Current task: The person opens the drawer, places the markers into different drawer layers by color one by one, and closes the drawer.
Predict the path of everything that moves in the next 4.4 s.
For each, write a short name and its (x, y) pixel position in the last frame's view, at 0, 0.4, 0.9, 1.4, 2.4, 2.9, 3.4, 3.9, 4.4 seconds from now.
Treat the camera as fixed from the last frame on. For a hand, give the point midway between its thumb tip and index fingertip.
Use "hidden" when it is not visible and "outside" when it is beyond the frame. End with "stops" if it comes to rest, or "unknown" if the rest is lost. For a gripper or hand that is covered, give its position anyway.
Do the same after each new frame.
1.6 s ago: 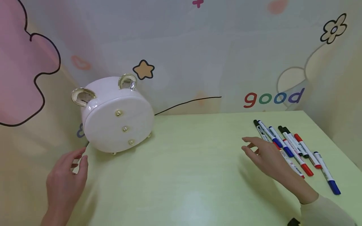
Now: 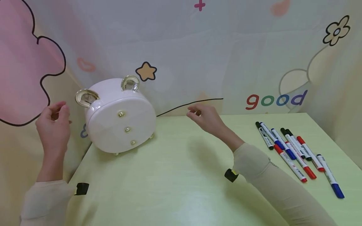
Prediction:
white drawer organizer with gold ears: (120, 116) (120, 116) (120, 116) (120, 116) (123, 118) (127, 120) (132, 122) (139, 123) (145, 124)
white top drawer with gold knob: (121, 114) (121, 114) (121, 114) (121, 114) (124, 117) (128, 120) (134, 122) (141, 124) (148, 126)
left hand: (77, 105) (77, 100) (83, 96) (86, 95) (90, 98) (94, 100) (99, 102) (106, 102) (115, 104)
right hand: (189, 112) (175, 109) (163, 106) (155, 104) (157, 109) (161, 112) (167, 114) (174, 116) (180, 117)

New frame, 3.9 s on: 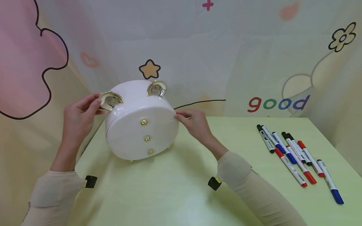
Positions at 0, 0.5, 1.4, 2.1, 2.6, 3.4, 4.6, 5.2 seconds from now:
white drawer organizer with gold ears: (141, 121) (147, 122) (157, 124) (166, 124) (175, 125) (188, 123) (203, 120) (207, 119)
white top drawer with gold knob: (144, 122) (150, 124) (159, 127) (169, 129) (178, 129) (191, 128) (206, 125) (211, 125)
left hand: (109, 99) (118, 101) (129, 102) (139, 102) (148, 102) (163, 100) (179, 96) (184, 94)
right hand: (176, 115) (183, 117) (193, 121) (202, 123) (210, 125) (223, 125) (238, 125) (242, 125)

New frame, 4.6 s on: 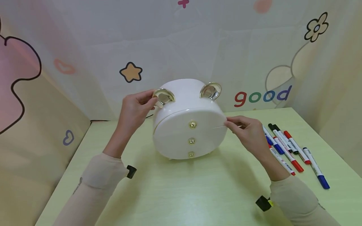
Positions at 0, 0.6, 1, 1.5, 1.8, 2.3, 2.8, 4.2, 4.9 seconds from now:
white top drawer with gold knob: (192, 125) (197, 124) (199, 123) stops
left hand: (162, 97) (167, 95) (169, 94) (170, 95) (170, 95) (171, 96) stops
right hand: (224, 121) (228, 121) (230, 121) (230, 121) (230, 121) (231, 121) (232, 118) (210, 122) (198, 123)

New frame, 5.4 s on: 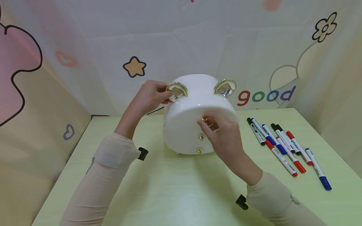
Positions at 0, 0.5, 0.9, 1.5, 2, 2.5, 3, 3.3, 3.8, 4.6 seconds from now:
white top drawer with gold knob: (204, 119) (204, 120) (203, 121) (203, 128) (205, 135) (206, 139) (206, 142) (206, 142) (207, 145) (207, 145)
right hand: (201, 121) (201, 120) (201, 122) (204, 133) (208, 142) (209, 149) (209, 155) (209, 158) (209, 162) (211, 163)

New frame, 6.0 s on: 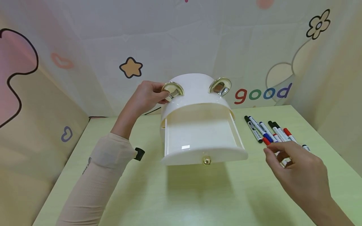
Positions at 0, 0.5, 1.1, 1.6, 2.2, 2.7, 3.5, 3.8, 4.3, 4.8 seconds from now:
right hand: (263, 149) (286, 142) (295, 142) (292, 143) (284, 145) (277, 149) (272, 151) (272, 151) (272, 152) (275, 151)

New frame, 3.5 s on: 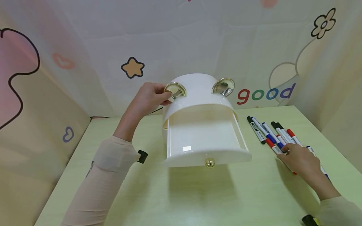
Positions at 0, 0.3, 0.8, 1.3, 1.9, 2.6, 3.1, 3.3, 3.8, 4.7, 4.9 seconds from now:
red-capped white marker: (281, 156) (281, 156) (281, 156) (283, 155) (291, 150) (298, 135) (294, 124) (292, 122) (287, 115) (271, 112) (266, 112)
right hand: (276, 152) (275, 152) (275, 153) (278, 153) (286, 148) (291, 135) (288, 125) (286, 122) (280, 116) (264, 113) (259, 113)

